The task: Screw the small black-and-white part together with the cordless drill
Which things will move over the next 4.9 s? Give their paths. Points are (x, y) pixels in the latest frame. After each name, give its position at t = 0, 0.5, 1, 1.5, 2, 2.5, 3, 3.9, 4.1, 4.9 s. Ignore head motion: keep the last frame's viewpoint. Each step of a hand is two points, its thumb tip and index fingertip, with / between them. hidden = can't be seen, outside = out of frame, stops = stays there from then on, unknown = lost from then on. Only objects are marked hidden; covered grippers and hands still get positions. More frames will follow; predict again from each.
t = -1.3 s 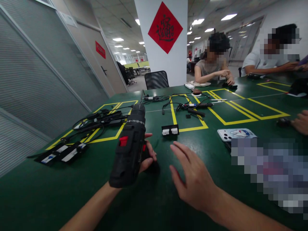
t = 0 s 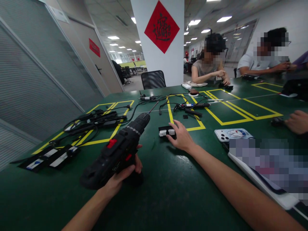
black and red cordless drill: (118, 153) (125, 154) (127, 151) (127, 152) (132, 154) (133, 156) (134, 154) stops
left hand: (136, 164)/(139, 144) (137, 170)/(145, 149) (136, 166)/(144, 148) (137, 168)/(145, 149) (142, 168)/(146, 152) (142, 169)/(149, 160) (143, 167)/(150, 160) (144, 166)/(151, 160) (144, 166)/(151, 164) (145, 166)/(149, 169)

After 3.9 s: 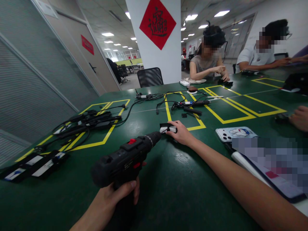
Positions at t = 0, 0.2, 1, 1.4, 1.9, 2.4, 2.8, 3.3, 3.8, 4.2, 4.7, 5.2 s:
black and red cordless drill: (126, 162) (126, 162) (127, 161) (133, 165) (128, 162) (128, 163) (129, 163) (130, 162) (125, 159) stops
left hand: (137, 176)/(145, 167) (136, 176)/(146, 171) (138, 175)/(143, 178) (148, 190)/(144, 188) (142, 179)/(143, 185) (143, 179)/(144, 181) (143, 180)/(142, 187) (143, 179)/(144, 182) (140, 178)/(144, 168) (140, 178)/(143, 174) stops

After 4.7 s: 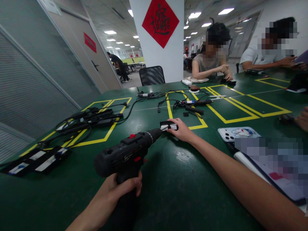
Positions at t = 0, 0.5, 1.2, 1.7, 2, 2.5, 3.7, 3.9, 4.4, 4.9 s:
left hand: (141, 174)/(144, 172) (141, 174)/(144, 173) (141, 175)/(144, 175) (142, 174)/(143, 175) (142, 174)/(145, 174) (140, 174)/(144, 166) (142, 175)/(144, 175) (141, 175)/(143, 177) (141, 174)/(144, 171) (141, 175)/(144, 173)

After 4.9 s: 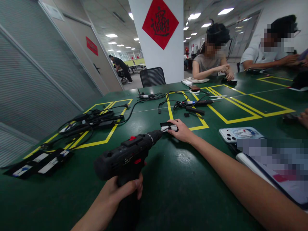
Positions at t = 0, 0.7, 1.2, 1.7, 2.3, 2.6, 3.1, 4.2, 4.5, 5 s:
left hand: (141, 177)/(145, 175) (141, 177)/(144, 176) (141, 177)/(143, 177) (141, 176)/(142, 182) (141, 177)/(145, 174) (141, 177)/(146, 174) (142, 176)/(145, 177) (141, 176)/(144, 178) (141, 175)/(145, 175) (145, 179)/(142, 192)

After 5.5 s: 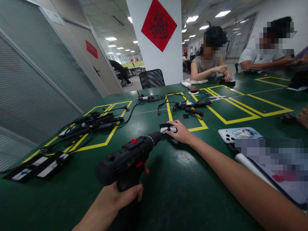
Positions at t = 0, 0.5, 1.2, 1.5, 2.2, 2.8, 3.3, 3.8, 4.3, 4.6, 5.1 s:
left hand: (144, 181)/(146, 175) (144, 181)/(146, 176) (145, 179)/(142, 193) (147, 180)/(147, 181) (144, 178)/(144, 174) stops

